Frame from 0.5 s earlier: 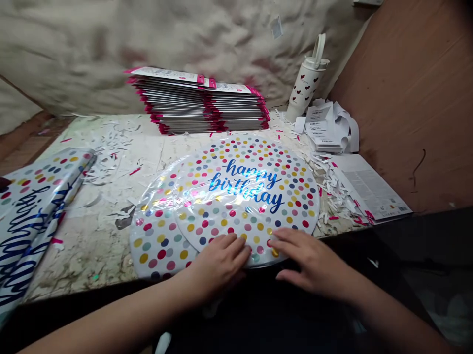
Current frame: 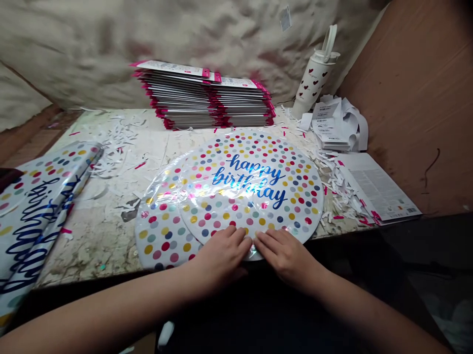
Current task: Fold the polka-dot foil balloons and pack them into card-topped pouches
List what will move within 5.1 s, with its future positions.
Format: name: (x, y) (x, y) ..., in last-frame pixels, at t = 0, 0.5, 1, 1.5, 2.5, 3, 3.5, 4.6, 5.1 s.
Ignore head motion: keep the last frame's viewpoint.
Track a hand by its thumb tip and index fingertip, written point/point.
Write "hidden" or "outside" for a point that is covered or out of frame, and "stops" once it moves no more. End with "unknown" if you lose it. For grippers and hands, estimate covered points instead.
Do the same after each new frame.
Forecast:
polka-dot happy birthday foil balloon: (250, 189) (248, 188) (247, 190) (246, 177) (246, 162) (238, 162) (212, 163) (252, 192) (246, 211)
left hand: (248, 267)/(249, 250) (237, 227)/(239, 230) (199, 243)/(223, 224) (184, 186)/(190, 190) (222, 203)/(216, 181) (255, 204)/(244, 181) unknown
right hand: (265, 255)/(252, 242) (259, 234)/(259, 238) (306, 227)/(294, 203) (306, 179)/(302, 181) (294, 185)/(303, 170) (266, 144)/(289, 122) (200, 201)/(181, 180) (280, 216)/(265, 208) (277, 230)/(262, 227)

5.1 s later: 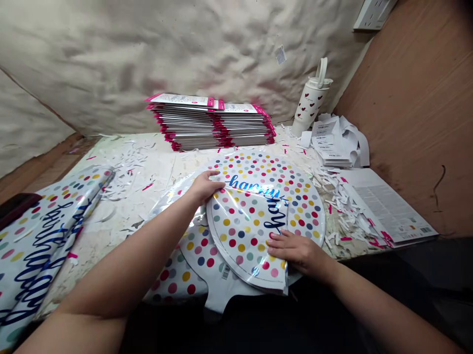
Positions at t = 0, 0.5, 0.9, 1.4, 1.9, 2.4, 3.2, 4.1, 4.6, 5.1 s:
polka-dot happy birthday foil balloon: (250, 234) (248, 224) (254, 228) (239, 210) (239, 211) (249, 224) (261, 211) (269, 208) (249, 201) (258, 203)
white printed pouch with pink trim: (387, 205) (387, 205) (387, 205) (387, 205) (387, 205) (387, 205) (387, 205) (387, 205) (393, 195) (293, 221)
left hand: (226, 183)/(218, 175) (200, 180)/(197, 173) (273, 221)/(281, 207) (214, 196)/(213, 183) (255, 247)/(250, 218) (241, 239)/(249, 218) (250, 216)/(245, 225) (261, 218)/(252, 218) (233, 206)/(233, 200) (238, 219)/(244, 205)
right hand: (281, 255)/(266, 252) (287, 243)/(272, 240) (287, 247)/(277, 248) (278, 199)/(284, 212) (271, 212)/(270, 197) (279, 249)/(272, 234) (280, 205)/(277, 211) (274, 210)/(281, 186) (455, 235)/(436, 218) (279, 233)/(301, 180)

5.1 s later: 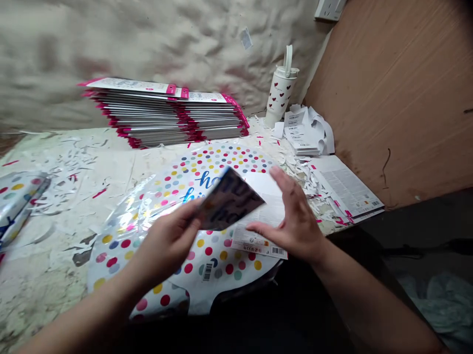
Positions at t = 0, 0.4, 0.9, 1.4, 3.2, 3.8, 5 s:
polka-dot happy birthday foil balloon: (228, 200) (276, 159) (252, 186) (255, 192) hidden hidden hidden
white printed pouch with pink trim: (262, 214) (261, 218) (235, 256) (234, 263) (228, 195) (246, 254) (228, 223)
left hand: (205, 220)/(213, 204) (241, 231)/(244, 208) (242, 240)/(237, 236) (250, 221)/(243, 227) unknown
right hand: (250, 229)/(268, 173) (284, 171)/(283, 170) (261, 186)/(263, 184) (266, 195)/(267, 195) (249, 212)/(252, 185) (240, 227)/(232, 230) (264, 233)/(259, 200)

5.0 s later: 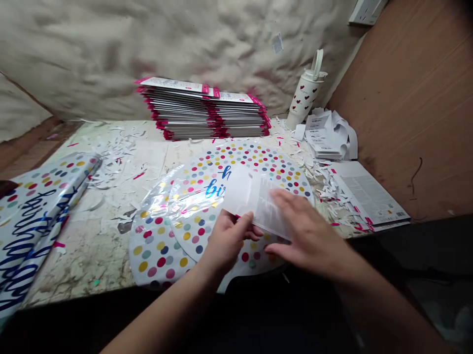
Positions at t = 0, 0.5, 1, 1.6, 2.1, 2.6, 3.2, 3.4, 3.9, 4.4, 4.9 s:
white printed pouch with pink trim: (260, 205) (249, 214) (244, 205) (258, 213) (260, 203) (294, 196) (171, 83) stops
left hand: (252, 215)/(251, 210) (236, 258)/(247, 251) (249, 236)/(243, 229) (245, 236)/(245, 242) (246, 225)/(246, 235) (252, 207)/(258, 159) (163, 90)/(172, 84) (171, 87)/(172, 69) (234, 265)/(237, 272) (248, 238)/(239, 237) (202, 231)/(205, 194)
right hand: (286, 222)/(284, 191) (273, 253)/(261, 241) (266, 230)/(262, 220) (276, 255)/(256, 245) (256, 234)/(246, 221) (313, 200)/(311, 176) (298, 200)/(294, 191) (284, 248)/(274, 230) (279, 256)/(265, 248) (254, 241)/(251, 240) (269, 233)/(260, 234)

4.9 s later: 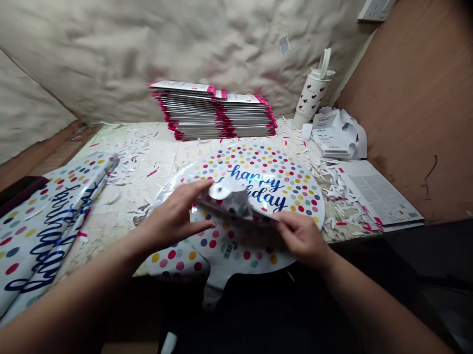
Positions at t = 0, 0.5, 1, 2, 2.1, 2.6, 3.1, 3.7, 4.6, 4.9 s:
polka-dot happy birthday foil balloon: (253, 192) (248, 200) (249, 186) (248, 180) (248, 180) (236, 175) (217, 174) (230, 148) (256, 215) (256, 213)
left hand: (210, 224)/(213, 190) (195, 227)/(205, 230) (190, 197)/(196, 202) (228, 215)/(225, 194) (231, 214)/(227, 192) (261, 218)/(251, 194) (231, 225)/(224, 229) (214, 225)/(212, 200) (241, 157)/(238, 159) (221, 159)/(215, 151)
right hand: (274, 228)/(265, 229) (314, 232)/(299, 229) (311, 196)/(304, 199) (292, 206)/(299, 189) (299, 206)/(306, 190) (247, 164)/(268, 137) (213, 206)/(196, 190) (243, 154)/(234, 148) (280, 234)/(265, 229) (284, 232)/(269, 228)

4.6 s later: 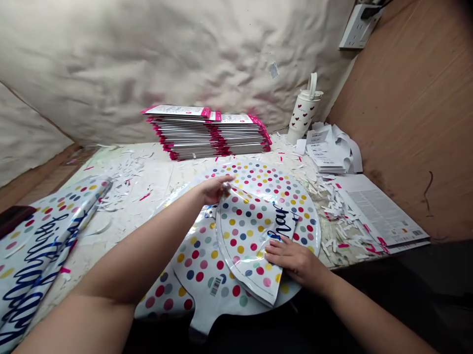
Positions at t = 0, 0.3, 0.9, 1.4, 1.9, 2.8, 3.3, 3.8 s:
polka-dot happy birthday foil balloon: (255, 238) (255, 235) (251, 235) (253, 235) (247, 222) (241, 225) (262, 260) (260, 233)
left hand: (236, 179)/(234, 179) (217, 180)/(211, 172) (225, 179)/(223, 179) (254, 209)/(264, 202) (233, 219)/(239, 202) (253, 273)/(254, 237) (243, 263)/(261, 247) (243, 247)/(242, 257)
right hand: (280, 262)/(263, 258) (284, 259)/(268, 256) (283, 256)/(267, 253) (285, 248)/(269, 244) (286, 217)/(291, 230) (280, 243)/(273, 220) (291, 258)/(303, 222) (275, 244)/(270, 244)

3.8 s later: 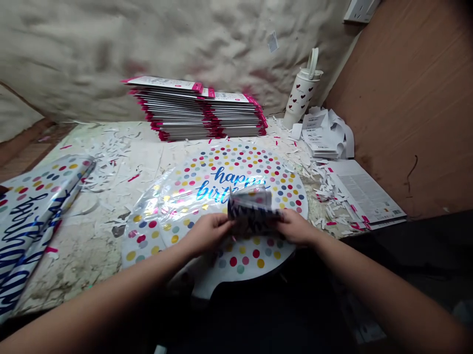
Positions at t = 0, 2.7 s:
polka-dot happy birthday foil balloon: (253, 212) (291, 240)
left hand: (236, 224)/(235, 234) (259, 206)/(266, 201)
right hand: (267, 222)/(263, 223) (322, 246)/(310, 237)

